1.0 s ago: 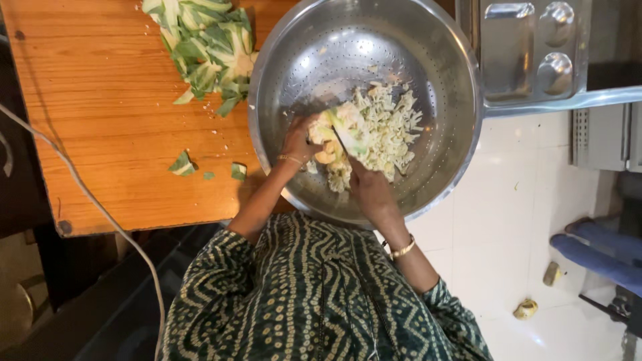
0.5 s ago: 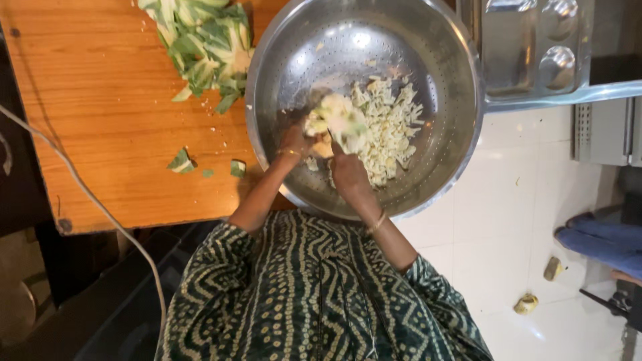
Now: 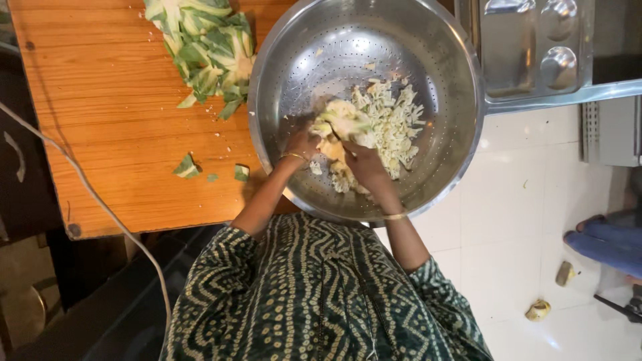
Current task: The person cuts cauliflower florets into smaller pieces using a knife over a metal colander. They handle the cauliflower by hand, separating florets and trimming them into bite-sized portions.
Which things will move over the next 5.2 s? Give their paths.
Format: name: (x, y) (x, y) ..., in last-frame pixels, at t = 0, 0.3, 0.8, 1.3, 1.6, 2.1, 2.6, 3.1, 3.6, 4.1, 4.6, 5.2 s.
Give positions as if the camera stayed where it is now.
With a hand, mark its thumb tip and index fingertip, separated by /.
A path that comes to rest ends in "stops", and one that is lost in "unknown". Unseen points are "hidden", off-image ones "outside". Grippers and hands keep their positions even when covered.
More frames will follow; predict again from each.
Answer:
dark-bladed kitchen knife: (340, 140) (384, 109) (336, 104) (383, 108) (387, 140) (366, 142) (362, 142) (374, 142) (400, 146) (408, 147) (383, 149) (393, 152)
trimmed cauliflower head: (339, 125) (340, 132) (335, 116) (359, 109) stops
cauliflower floret: hidden hidden hidden (340, 128) (366, 160) (378, 161) (380, 153) (372, 158) (378, 174) (378, 174) (379, 174) (377, 185)
left hand: (320, 138)/(310, 119) (317, 137)/(313, 116) (314, 132)/(314, 114) (331, 133)/(333, 102) (365, 173)/(365, 133) (380, 177)/(374, 141) (365, 164)/(373, 138) (359, 167)/(364, 140) (362, 163)/(375, 154) (363, 176)/(376, 157) (359, 170)/(374, 155) (362, 183)/(378, 168)
right hand: (345, 154)/(343, 139) (389, 138)/(387, 129) (348, 133)/(345, 123) (382, 142)/(379, 141) (359, 179)/(387, 168) (363, 178)/(386, 167) (396, 174)/(388, 187) (382, 181)/(401, 170) (371, 205)/(405, 180) (373, 200)/(407, 178) (375, 195)/(396, 184) (395, 190)/(383, 179)

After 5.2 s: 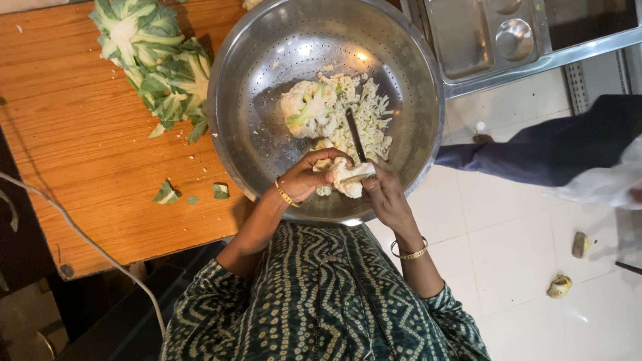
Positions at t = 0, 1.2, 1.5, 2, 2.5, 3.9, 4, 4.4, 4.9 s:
dark-bladed kitchen knife: (357, 142) (376, 174) (369, 166) (358, 153) (331, 153) (339, 143) (336, 147) (373, 135) (412, 162)
cauliflower floret: (348, 178) (330, 167) (320, 166) (339, 172) (345, 170) (340, 169) (341, 171) (342, 162) (391, 164)
left hand: (333, 178)/(349, 161) (327, 162)/(334, 149) (315, 152)/(331, 149) (340, 185)/(314, 126) (349, 186)/(341, 143) (325, 155)/(340, 144) (325, 154)/(344, 148) (337, 162)/(342, 143) (323, 164)/(326, 152)
right hand: (364, 179)/(353, 170) (356, 168)/(357, 158) (382, 162)/(377, 161) (334, 198)/(360, 176) (335, 188)/(355, 177) (338, 176)/(353, 171) (343, 176)/(352, 177) (358, 171)/(356, 172) (381, 165)/(388, 155)

